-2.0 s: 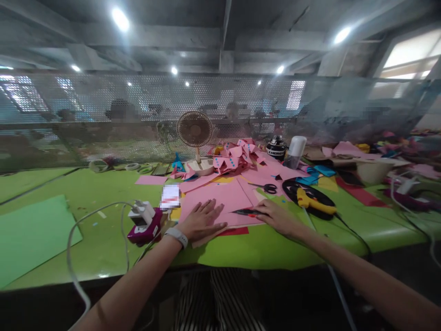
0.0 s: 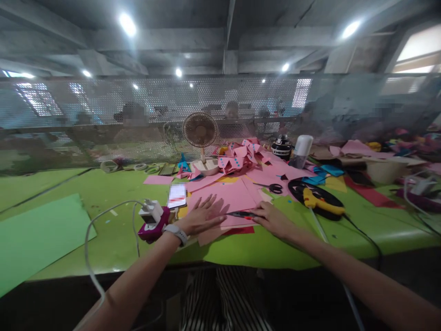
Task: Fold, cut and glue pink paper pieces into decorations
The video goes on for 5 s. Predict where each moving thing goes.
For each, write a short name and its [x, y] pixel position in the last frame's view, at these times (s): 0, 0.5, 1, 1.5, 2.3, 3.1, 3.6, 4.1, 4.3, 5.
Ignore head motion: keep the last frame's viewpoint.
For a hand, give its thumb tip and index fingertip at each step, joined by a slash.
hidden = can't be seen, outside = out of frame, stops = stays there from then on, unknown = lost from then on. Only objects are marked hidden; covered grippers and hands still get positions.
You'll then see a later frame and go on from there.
orange-red utility knife: [246, 215] [243, 215] [237, 218] [234, 218] [233, 218] [250, 215] [246, 218] [243, 218] stops
right hand: [254, 218]/[247, 214] [249, 218]/[244, 214] [247, 220]/[241, 215] [242, 221]/[236, 216] [241, 220]/[236, 216] [258, 217]/[251, 213] [253, 219]/[247, 215] [252, 219]/[245, 216] stops

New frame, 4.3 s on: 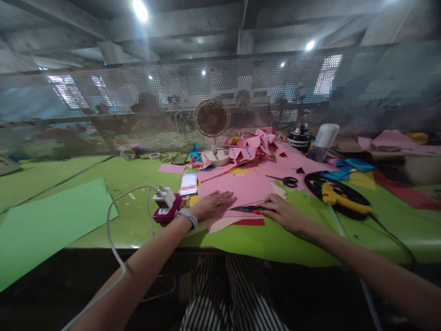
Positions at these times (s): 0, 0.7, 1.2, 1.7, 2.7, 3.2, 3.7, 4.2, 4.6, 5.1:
orange-red utility knife: [253, 210] [250, 211] [250, 211] [242, 221] hidden hidden [283, 189] [281, 187] stops
large pink paper sheet: [237, 189] [238, 190] [238, 188] [239, 188] [238, 187] [238, 189] [239, 187] [243, 188] [292, 167] [292, 167]
pink paper strip: hidden hidden hidden hidden [251, 208] [250, 208] [250, 208] [248, 210] [244, 208] [242, 203]
left hand: [230, 206]/[238, 200] [229, 206]/[238, 200] [229, 206]/[239, 199] [229, 204]/[238, 198] [229, 208]/[227, 189] [230, 209]/[228, 188] [230, 208]/[227, 187] [230, 212]/[230, 191] [229, 209]/[231, 193] [224, 197]/[232, 191]
right hand: [262, 211]/[254, 208] [260, 212]/[253, 208] [259, 213]/[251, 208] [255, 222]/[247, 216] [255, 192]/[254, 183] [255, 192]/[254, 186] [261, 182]/[261, 178] [265, 190]/[260, 175] [264, 195]/[256, 195] [261, 192]/[249, 190]

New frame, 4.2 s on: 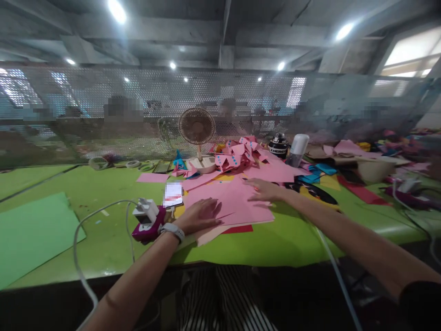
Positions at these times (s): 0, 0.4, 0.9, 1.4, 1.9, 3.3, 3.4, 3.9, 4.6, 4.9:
large pink paper sheet: [231, 196] [275, 173] stops
pink paper strip: [238, 218] [233, 217] [232, 211] [226, 213] [228, 215] [231, 216] [232, 217] [233, 218] [235, 215] [235, 213]
left hand: [220, 222]/[218, 200] [219, 219]/[220, 202] [213, 207]/[221, 200] [217, 212]/[220, 208] [223, 212]/[219, 213] [228, 228]/[222, 205] [238, 239]/[230, 209] [237, 237]/[231, 212] unknown
right hand: [252, 197]/[246, 183] [251, 202]/[244, 202] [249, 199]/[237, 198] [233, 216]/[229, 209] [236, 215]/[237, 215] [238, 214]/[249, 218] [237, 214]/[248, 218] [236, 214]/[244, 218] [261, 210]/[268, 214] [268, 203]/[272, 207]

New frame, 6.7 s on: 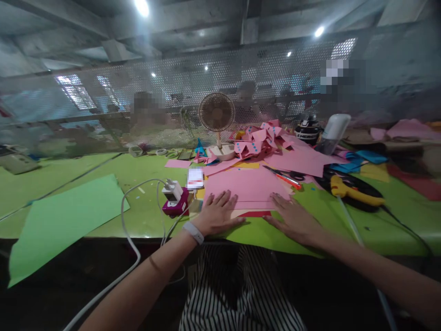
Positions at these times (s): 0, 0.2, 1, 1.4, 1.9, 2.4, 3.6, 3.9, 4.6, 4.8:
left hand: [244, 220]/[239, 196] [235, 220]/[230, 196] [226, 220]/[221, 202] [249, 196]/[238, 194] [257, 201]/[241, 202] [250, 196]/[248, 193] [252, 205]/[239, 201] [251, 203]/[239, 201] [216, 193]/[213, 190] [214, 192]/[211, 189]
right hand: [266, 219]/[268, 198] [270, 219]/[273, 197] [281, 218]/[282, 199] [281, 217]/[281, 200] [277, 203]/[281, 200] [255, 205]/[261, 205] [285, 199]/[293, 195] [257, 204]/[266, 201] stops

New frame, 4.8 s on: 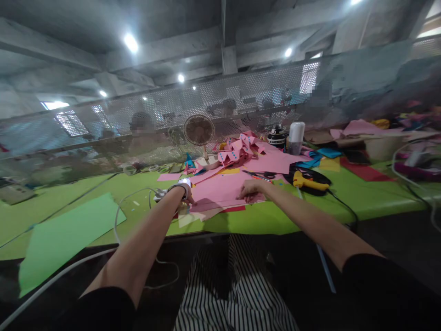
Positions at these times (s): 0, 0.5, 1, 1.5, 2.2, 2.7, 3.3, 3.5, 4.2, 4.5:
pink paper strip: [222, 204] [227, 203] [237, 202] [239, 203] [231, 200] [229, 198] [228, 198] [227, 196] [229, 194] [231, 196]
left hand: [199, 197]/[197, 195] [214, 193]/[213, 188] [235, 208]/[234, 194] [235, 210]/[234, 194] [223, 202]/[226, 193] [217, 202]/[222, 198] [219, 201]/[222, 200] [218, 196]/[223, 195] [226, 199]/[228, 190] [232, 207]/[230, 192]
right hand: [235, 201]/[242, 199] [236, 201]/[243, 199] [237, 201]/[243, 199] [250, 199]/[259, 197] [238, 197]/[239, 198] [245, 196]/[240, 199] [238, 197]/[237, 199] [235, 196]/[235, 199] stops

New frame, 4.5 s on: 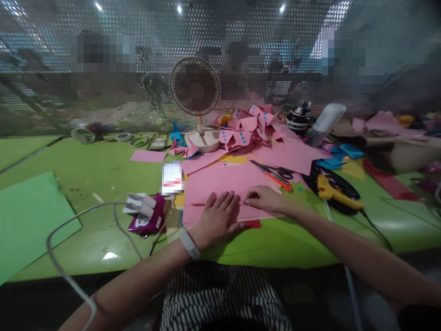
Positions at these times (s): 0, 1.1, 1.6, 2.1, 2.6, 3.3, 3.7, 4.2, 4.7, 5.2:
pink paper strip: [241, 204] [246, 202] [246, 203] [246, 206] [241, 206] [232, 212] [240, 211] [231, 212] [235, 209] [239, 207]
left hand: [246, 226]/[240, 198] [248, 230]/[247, 201] [251, 231]/[246, 200] [253, 236]/[247, 201] [252, 234]/[244, 202] [238, 237]/[220, 198] [236, 236]/[226, 198] [237, 237]/[225, 200] [236, 235]/[227, 198] [236, 232]/[225, 197]
right hand: [245, 202]/[246, 203] [272, 198]/[276, 202] [272, 199]/[276, 203] [277, 202]/[279, 203] [241, 225]/[239, 197] [243, 226]/[241, 196] [261, 225]/[260, 196] [234, 205]/[246, 213] [245, 208]/[258, 210] [267, 200]/[278, 204]

